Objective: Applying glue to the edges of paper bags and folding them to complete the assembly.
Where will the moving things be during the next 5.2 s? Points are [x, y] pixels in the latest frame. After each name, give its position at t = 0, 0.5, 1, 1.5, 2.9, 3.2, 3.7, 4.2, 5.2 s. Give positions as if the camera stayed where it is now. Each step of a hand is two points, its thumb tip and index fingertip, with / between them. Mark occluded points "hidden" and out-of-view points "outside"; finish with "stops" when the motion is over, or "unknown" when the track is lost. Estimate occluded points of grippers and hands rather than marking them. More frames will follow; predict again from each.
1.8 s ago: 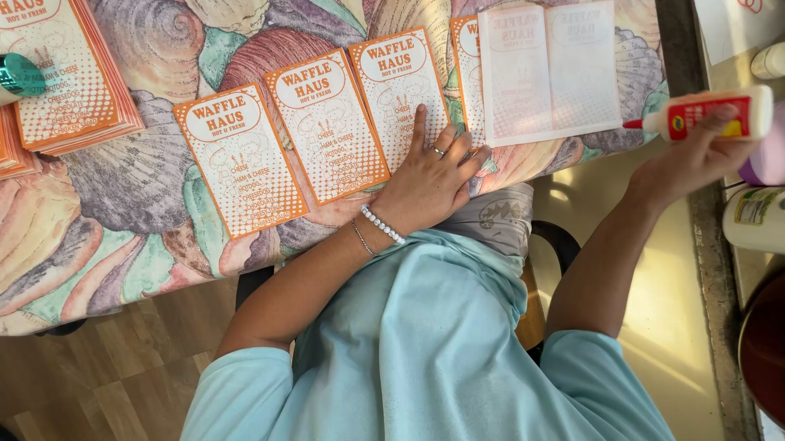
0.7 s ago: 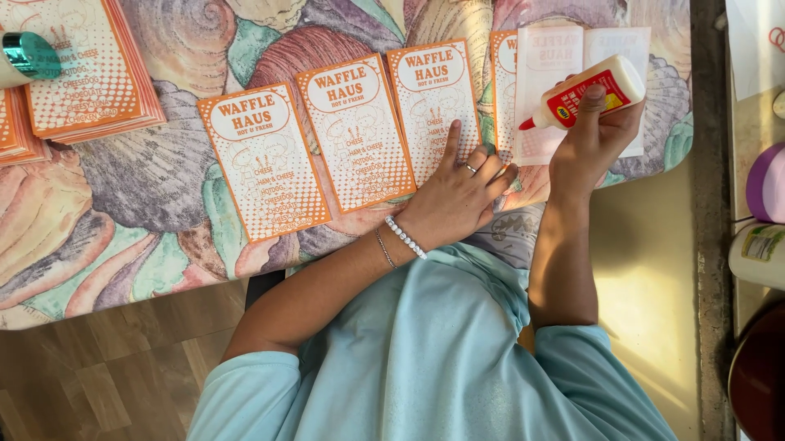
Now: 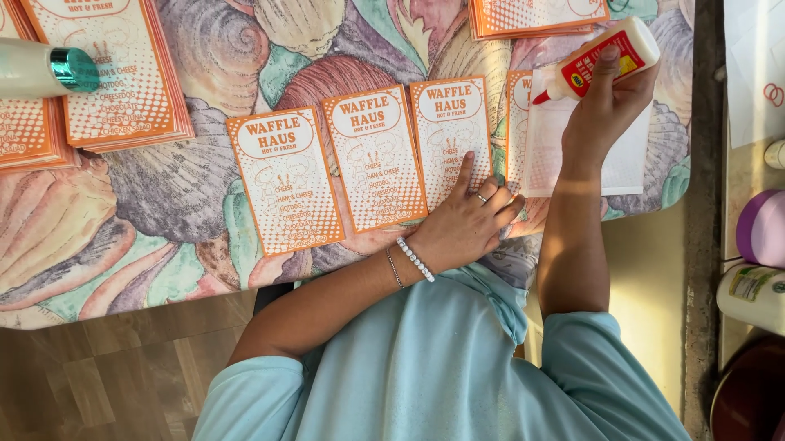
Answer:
white glue bottle with red tip: [601, 61] [604, 23] [767, 171] [719, 206] [727, 225] stops
orange and white Waffle Haus paper bag: [586, 129] [586, 129] [586, 129] [576, 136] [548, 163] [582, 192] [562, 208] [589, 256] [573, 275]
left hand: [501, 236]/[521, 197] [500, 234]/[520, 196] [527, 225]/[542, 199] [592, 80]/[651, 68] [485, 169]/[490, 151] [512, 242]/[520, 232] [510, 253]/[524, 243] [613, 241]/[620, 223] [584, 267]/[584, 262]
right hand: [617, 50]/[623, 41] [621, 10]/outside [778, 175]/outside [698, 201]/[720, 207] [619, 211]/[604, 165] [628, 267]/[596, 169] [595, 207]/[650, 168] [614, 268]/[748, 228] [627, 268]/[719, 244]

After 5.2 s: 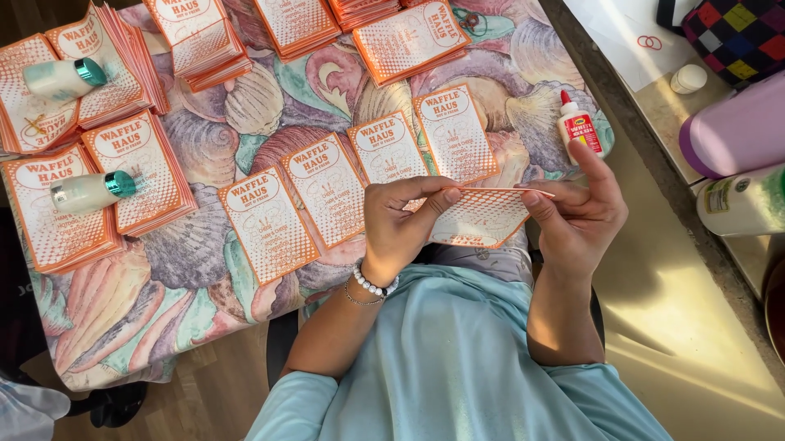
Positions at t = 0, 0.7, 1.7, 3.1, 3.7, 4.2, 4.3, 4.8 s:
orange and white Waffle Haus paper bag: [483, 213] [482, 203] [464, 212] [463, 192] [486, 199] stops
left hand: [457, 189]/[456, 185] [463, 192]/[464, 193] [435, 195]/[429, 193] [380, 180]/[383, 155] [418, 178]/[419, 175] stops
right hand: [528, 195]/[582, 145] [483, 203]/[489, 175] [519, 215]/[533, 165] [501, 197]/[542, 144] [553, 180]/[637, 130] [556, 178]/[635, 128] [562, 177]/[641, 129] [567, 170]/[634, 123]

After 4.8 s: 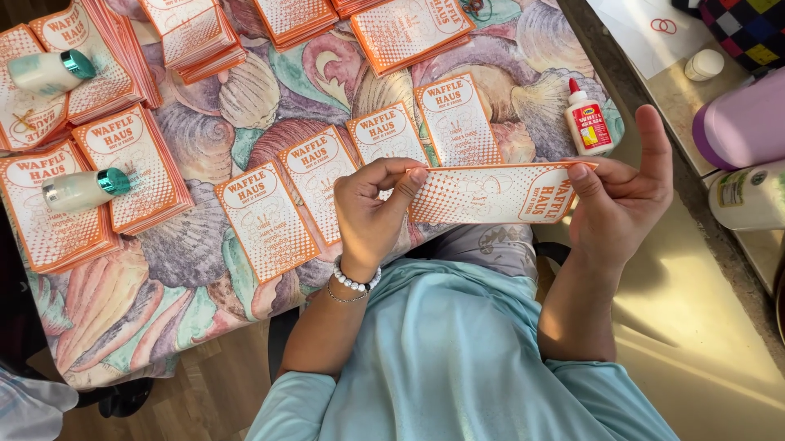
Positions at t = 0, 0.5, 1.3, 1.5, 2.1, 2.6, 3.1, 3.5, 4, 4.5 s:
orange and white Waffle Haus paper bag: [493, 192] [479, 188] [464, 205] [458, 215] [457, 201] [435, 189] [445, 195] [437, 190] [429, 181] [432, 186]
left hand: [421, 170]/[419, 168] [436, 174]/[435, 170] [381, 184]/[383, 182] [377, 182]/[377, 181] [370, 183]/[370, 183] [397, 175]/[399, 173] [427, 182]/[416, 159] [378, 165]/[379, 170] [348, 165]/[350, 165] [347, 173]/[347, 166]
right hand: [575, 164]/[648, 113] [479, 183]/[501, 144] [545, 195]/[584, 112] [517, 178]/[574, 126] [561, 158]/[621, 118] [419, 190]/[437, 139] [439, 165]/[447, 171] [529, 141]/[509, 151] [504, 144]/[548, 83] [516, 139]/[582, 79]

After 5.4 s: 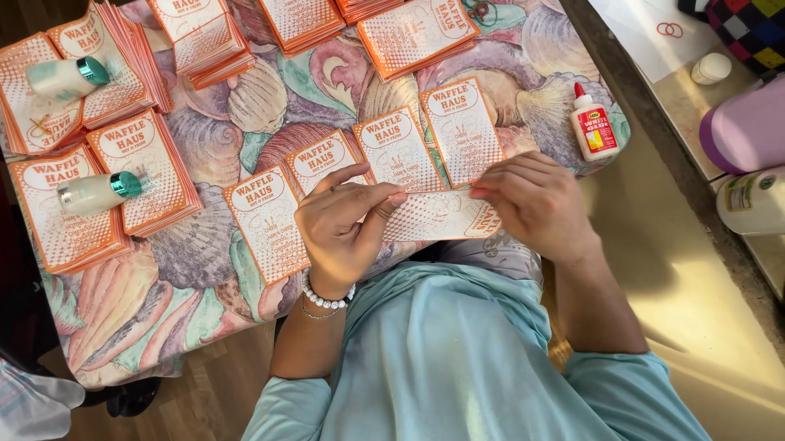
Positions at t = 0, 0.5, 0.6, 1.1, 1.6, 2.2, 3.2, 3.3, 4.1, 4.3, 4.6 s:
orange and white Waffle Haus paper bag: [442, 213] [445, 217] [441, 212] [430, 203] [468, 188] [460, 195] [409, 158] [432, 131] [450, 117] [448, 113] [465, 112]
left hand: [400, 190]/[403, 197] [385, 189]/[385, 187] [374, 185]/[372, 183] [377, 184]/[378, 187] [305, 165]/[325, 174] [422, 168]/[418, 169] [356, 158]/[347, 154] [374, 150]/[367, 153] [423, 159]/[436, 170] [410, 154]/[438, 158] [365, 161]/[384, 186]
right hand: [478, 185]/[477, 191] [638, 139]/[616, 155] [601, 149]/[583, 164] [478, 174]/[484, 177] [516, 166]/[520, 172] [535, 134]/[524, 118] [498, 180]/[506, 137] [466, 184]/[471, 167] [481, 142]/[486, 129] [481, 132]/[486, 117] [498, 123]/[509, 108]

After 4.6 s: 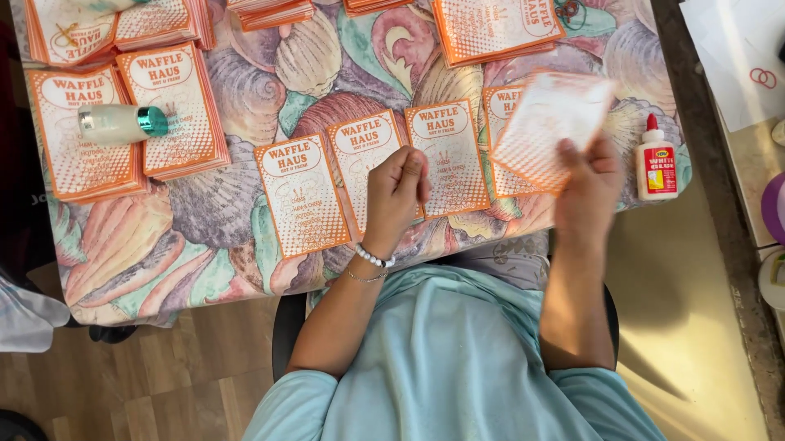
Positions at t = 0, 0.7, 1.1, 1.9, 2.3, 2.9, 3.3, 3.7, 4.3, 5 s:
orange and white Waffle Haus paper bag: [552, 127] [582, 100] [586, 109] stops
orange and white Waffle Haus paper bag: [509, 137] [509, 137] [527, 141] stops
left hand: [416, 150]/[429, 181] [530, 183]/[525, 182] [505, 178]/[506, 187] [487, 194]/[496, 184] [484, 210]/[499, 135] [530, 301]/[555, 209] [438, 273]/[461, 167] [461, 223]/[453, 221] [482, 241]/[475, 240] [505, 265]/[505, 262]
right hand: [561, 137]/[576, 123] [561, 142]/[591, 126] [526, 174]/[564, 168] [525, 177]/[530, 145] [482, 269]/[487, 205] [547, 243]/[556, 151] [453, 320]/[420, 277] [519, 221]/[517, 218] [479, 244]/[480, 228] [515, 265]/[517, 270]

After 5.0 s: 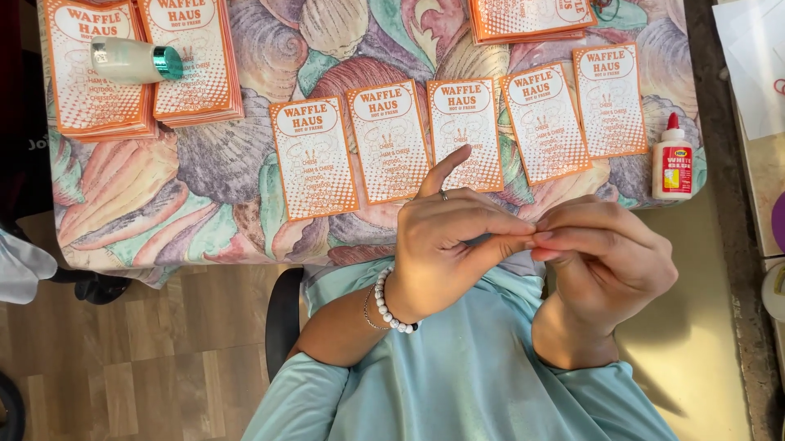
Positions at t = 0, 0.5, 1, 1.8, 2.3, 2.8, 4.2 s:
orange and white Waffle Haus paper bag: [546, 123] [546, 123] [546, 123] [546, 123] [546, 123] [552, 113] [515, 120]
left hand: [530, 233]/[530, 230] [558, 268]/[550, 263] [546, 254]/[539, 254] [516, 221]/[511, 214] [514, 184]/[517, 166] [514, 177]/[511, 170] [463, 172]/[466, 164]
right hand: [539, 234]/[540, 241] [611, 258]/[565, 263] [547, 279]/[544, 263] [536, 206]/[533, 212] [573, 165]/[603, 153] [571, 159]/[602, 147] [654, 161]/[677, 135]

